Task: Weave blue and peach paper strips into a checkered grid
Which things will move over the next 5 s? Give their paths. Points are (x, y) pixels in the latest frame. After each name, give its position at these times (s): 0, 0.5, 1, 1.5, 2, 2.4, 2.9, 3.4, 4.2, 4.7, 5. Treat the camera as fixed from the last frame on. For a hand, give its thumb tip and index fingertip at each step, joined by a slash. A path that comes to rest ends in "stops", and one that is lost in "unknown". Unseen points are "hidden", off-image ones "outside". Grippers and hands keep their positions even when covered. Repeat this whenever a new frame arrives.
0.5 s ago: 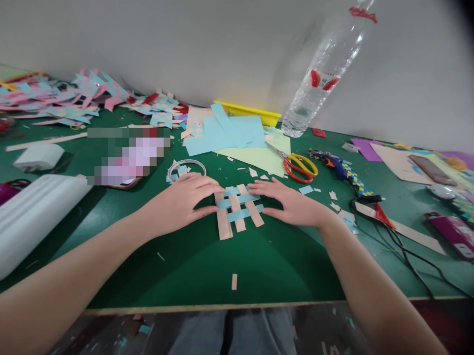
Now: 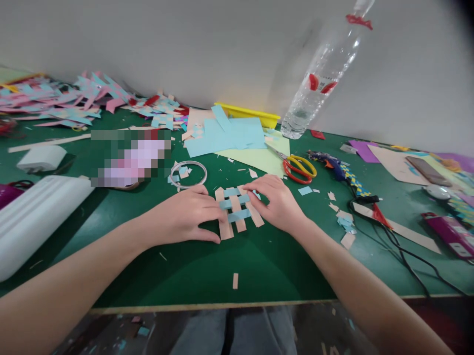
left hand: (223, 239)/(224, 225) (217, 213)/(206, 211) (220, 209)/(213, 202) (221, 209)/(214, 204) (215, 196)/(213, 197) (217, 197)/(218, 194) (220, 196)/(220, 197) (220, 196)/(220, 199) (225, 199)/(222, 198) (221, 196)/(221, 199) (220, 196)/(219, 199)
right hand: (250, 193)/(242, 192) (238, 199)/(231, 199) (231, 209)/(226, 201) (229, 208)/(225, 205) (228, 207)/(223, 202) (229, 205)/(224, 201) (229, 206)/(225, 203) (230, 207)/(226, 203) (231, 206)/(228, 205) (236, 206)/(227, 204) (235, 207)/(228, 204)

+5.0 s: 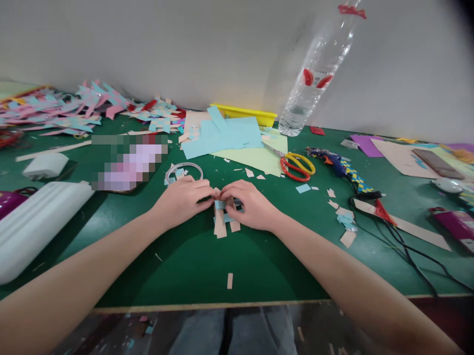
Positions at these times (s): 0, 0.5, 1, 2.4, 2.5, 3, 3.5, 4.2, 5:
peach paper strip: (218, 216) (220, 215) (215, 206) (221, 201) (224, 210) (221, 213) (221, 207) (216, 195) (213, 195)
left hand: (214, 196)/(214, 200) (217, 201)/(216, 204) (213, 199)/(211, 203) (215, 201)/(220, 197) (216, 202)/(222, 197) (222, 210)/(221, 202) (221, 206)/(223, 195) (217, 192)/(215, 180) (213, 188)/(208, 180)

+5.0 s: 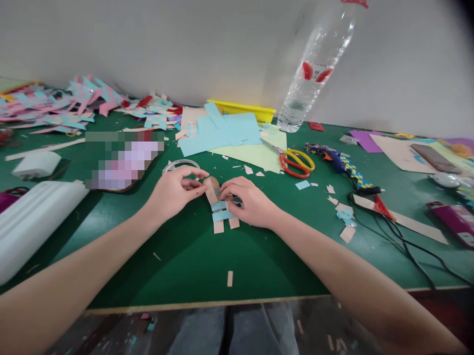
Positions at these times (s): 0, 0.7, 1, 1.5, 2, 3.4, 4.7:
left hand: (211, 185)/(206, 177) (213, 189)/(211, 177) (215, 194)/(212, 177) (217, 191)/(210, 175) (217, 191)/(210, 176) (213, 189)/(208, 179) (210, 191)/(208, 180)
right hand: (231, 203)/(223, 204) (222, 210)/(221, 203) (223, 210)/(221, 204) (229, 203)/(222, 202) (227, 209)/(224, 202) stops

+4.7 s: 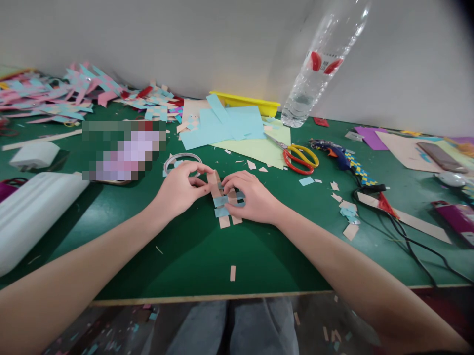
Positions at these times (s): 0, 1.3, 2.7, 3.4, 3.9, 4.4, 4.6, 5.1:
right hand: (227, 206)/(228, 198) (227, 206)/(228, 198) (228, 206)/(229, 199) (228, 206)/(228, 199) (227, 205)/(224, 201) (227, 198)/(226, 201) (227, 197)/(226, 199) (228, 194)/(227, 198)

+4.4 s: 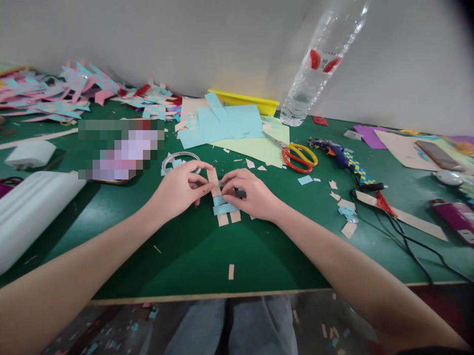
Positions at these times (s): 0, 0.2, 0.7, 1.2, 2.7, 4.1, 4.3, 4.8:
left hand: (217, 184)/(212, 172) (217, 185)/(212, 172) (219, 186)/(214, 172) (220, 187)/(216, 171) (220, 186)/(215, 173) (224, 194)/(219, 181) stops
right hand: (225, 197)/(224, 199) (225, 196)/(225, 198) (226, 193)/(225, 197) (226, 194)/(226, 198) (226, 193)/(226, 198) (226, 193)/(226, 197) (226, 193)/(226, 197) (224, 207)/(221, 189)

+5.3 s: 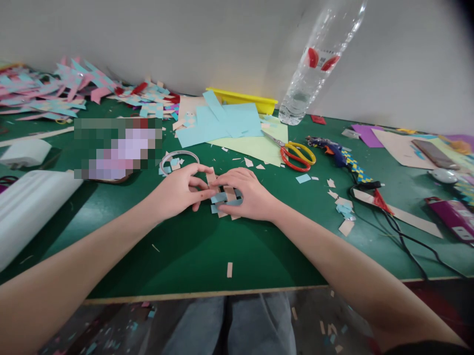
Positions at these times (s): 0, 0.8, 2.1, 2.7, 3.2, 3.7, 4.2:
peach paper strip: (213, 182) (215, 183) (215, 186) (215, 193) (215, 195) (219, 201) (224, 213)
left hand: (221, 191)/(214, 175) (219, 194)/(213, 175) (216, 226)/(220, 214) (220, 235)/(227, 225) (218, 228)/(210, 226) (209, 187)/(205, 183) (216, 193)/(206, 193)
right hand: (221, 207)/(213, 188) (221, 208)/(218, 193) (221, 194)/(216, 187) (226, 189)/(209, 179) (227, 190)/(209, 185) (231, 188)/(213, 181) (232, 189)/(214, 183)

